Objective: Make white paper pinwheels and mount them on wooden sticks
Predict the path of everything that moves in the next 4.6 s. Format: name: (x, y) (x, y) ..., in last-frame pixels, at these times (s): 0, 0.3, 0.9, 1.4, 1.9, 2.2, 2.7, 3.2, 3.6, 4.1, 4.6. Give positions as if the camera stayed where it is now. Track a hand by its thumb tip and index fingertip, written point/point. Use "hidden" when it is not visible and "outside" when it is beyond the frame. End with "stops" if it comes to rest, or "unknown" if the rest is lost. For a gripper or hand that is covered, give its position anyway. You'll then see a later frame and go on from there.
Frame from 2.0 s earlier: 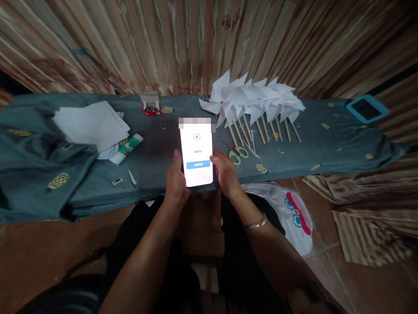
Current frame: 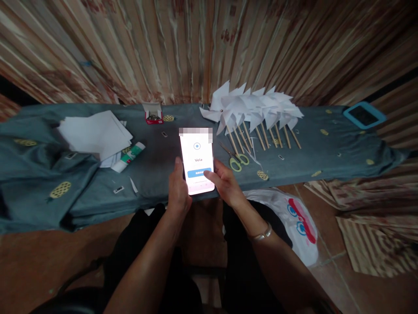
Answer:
smartphone: (198, 162) (198, 164) (199, 164) (206, 167) (210, 169) (210, 170) (209, 169) (209, 170) (209, 169) (201, 165) (201, 165)
left hand: (179, 157)/(191, 155) (179, 157)/(192, 157) (180, 157)/(192, 155) (189, 159)/(198, 158) (193, 162)/(203, 162) (193, 163)/(203, 162) (193, 163)/(203, 163) (193, 163)/(203, 163) (193, 163)/(203, 163) (183, 157)/(195, 156) (184, 158)/(196, 156)
right hand: (203, 172)/(200, 165) (202, 172)/(199, 164) (210, 166)/(203, 160) (221, 153)/(212, 147) (222, 151)/(213, 152) (222, 152)/(214, 152) (220, 153)/(213, 152) (220, 152)/(212, 152) (219, 151)/(211, 151) (214, 165)/(205, 162) (212, 168)/(204, 166)

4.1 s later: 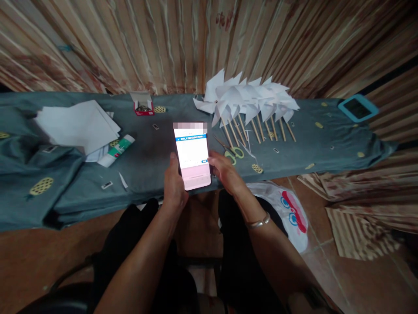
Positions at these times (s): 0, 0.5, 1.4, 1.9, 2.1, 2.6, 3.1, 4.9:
left hand: (174, 151)/(188, 150) (175, 151)/(188, 150) (174, 152)/(189, 151) (175, 153)/(190, 151) (175, 152)/(189, 151) (175, 152)/(189, 151) (175, 152)/(189, 152) (176, 151)/(189, 159)
right hand: (207, 158)/(198, 156) (204, 161)/(197, 160) (203, 162)/(197, 160) (205, 162)/(198, 162) (205, 162)/(197, 161) (206, 163)/(198, 162) (205, 163)/(198, 163) (199, 180)/(191, 173)

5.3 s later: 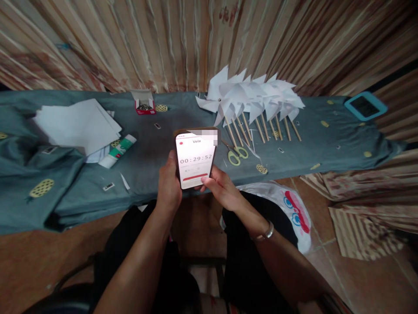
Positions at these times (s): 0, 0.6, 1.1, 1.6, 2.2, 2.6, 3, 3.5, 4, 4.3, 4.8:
right hand: (201, 178)/(194, 172) (197, 176)/(192, 170) (199, 169)/(192, 169) (203, 162)/(191, 169) (197, 170)/(190, 171) (196, 172)/(192, 171) stops

